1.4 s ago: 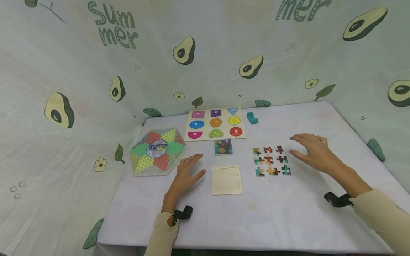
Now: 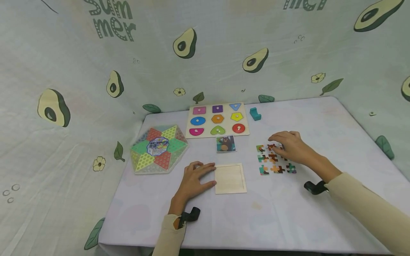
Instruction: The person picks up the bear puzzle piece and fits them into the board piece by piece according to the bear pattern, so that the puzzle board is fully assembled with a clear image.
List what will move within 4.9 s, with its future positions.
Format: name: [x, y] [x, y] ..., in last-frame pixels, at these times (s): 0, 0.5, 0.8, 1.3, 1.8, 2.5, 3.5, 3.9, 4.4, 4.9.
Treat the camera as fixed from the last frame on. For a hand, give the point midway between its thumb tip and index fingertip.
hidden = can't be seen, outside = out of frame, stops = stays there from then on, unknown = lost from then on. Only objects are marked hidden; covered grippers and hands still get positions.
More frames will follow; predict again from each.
green and brown corner puzzle piece: [260, 148] [260, 148] [260, 148] [260, 148] [259, 147] [264, 144] [261, 146] [258, 148] [256, 151] [253, 153]
right hand: [275, 146] [270, 148] [268, 149] [265, 149] [264, 147] [269, 145] [267, 147] [264, 150] [261, 154] [258, 156]

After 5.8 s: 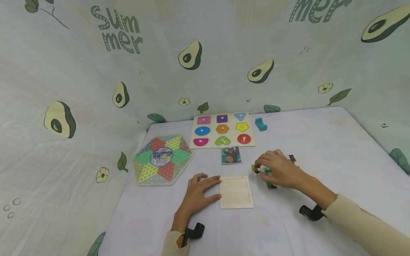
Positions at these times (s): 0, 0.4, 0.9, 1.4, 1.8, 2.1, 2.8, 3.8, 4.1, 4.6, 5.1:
green and brown corner puzzle piece: [255, 169] [252, 172] [249, 175] [246, 177] [243, 178] [240, 179] [234, 183] [228, 184] [226, 183] stops
right hand: [260, 172] [258, 175] [254, 178] [250, 181] [248, 182] [244, 184] [238, 186] [233, 187] [230, 187] [229, 185] [249, 174]

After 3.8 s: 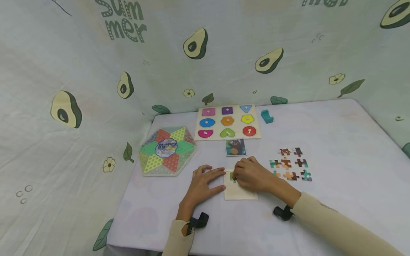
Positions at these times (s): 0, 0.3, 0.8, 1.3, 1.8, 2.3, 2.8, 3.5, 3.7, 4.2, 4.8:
brown bear-face puzzle piece: [285, 152] [285, 152] [285, 152] [285, 152] [285, 152] [285, 151] [285, 150] [287, 147] [285, 148] [279, 152] [273, 158]
right hand: [238, 180] [234, 179] [234, 178] [255, 168] [285, 152] [289, 152] [288, 152] [291, 149] [288, 151] [281, 155] [277, 160]

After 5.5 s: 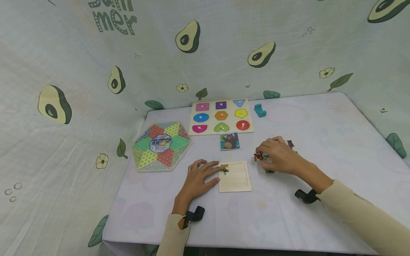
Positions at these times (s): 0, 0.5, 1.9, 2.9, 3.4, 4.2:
brown bear-face puzzle piece: [258, 156] [254, 159] [238, 165] [234, 166] stops
right hand: [262, 159] [256, 162] [240, 167] [235, 170] stops

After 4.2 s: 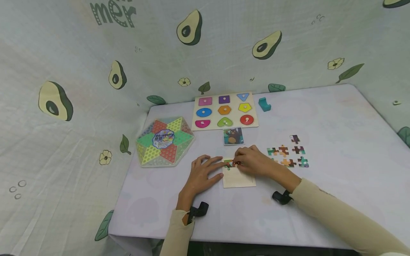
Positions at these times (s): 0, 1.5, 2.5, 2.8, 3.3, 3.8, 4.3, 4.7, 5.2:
dark purple corner puzzle piece: [295, 139] [296, 138] [298, 134] [296, 135] [279, 141] [271, 146] [266, 149] [262, 152] [255, 155]
left hand: [226, 170] [240, 177] stops
right hand: [238, 167] [300, 136] [303, 135] [300, 136] [283, 144] [275, 148] [271, 151] [265, 154] [258, 157]

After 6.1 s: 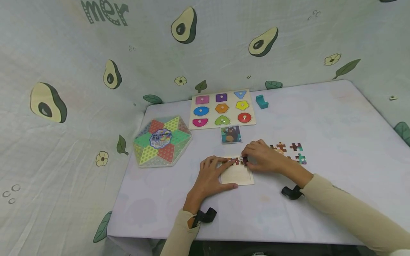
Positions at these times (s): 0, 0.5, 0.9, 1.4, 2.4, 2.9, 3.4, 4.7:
right hand: [247, 162] [245, 164] [245, 164] [245, 164] [264, 151] [276, 148] [275, 149] [267, 151]

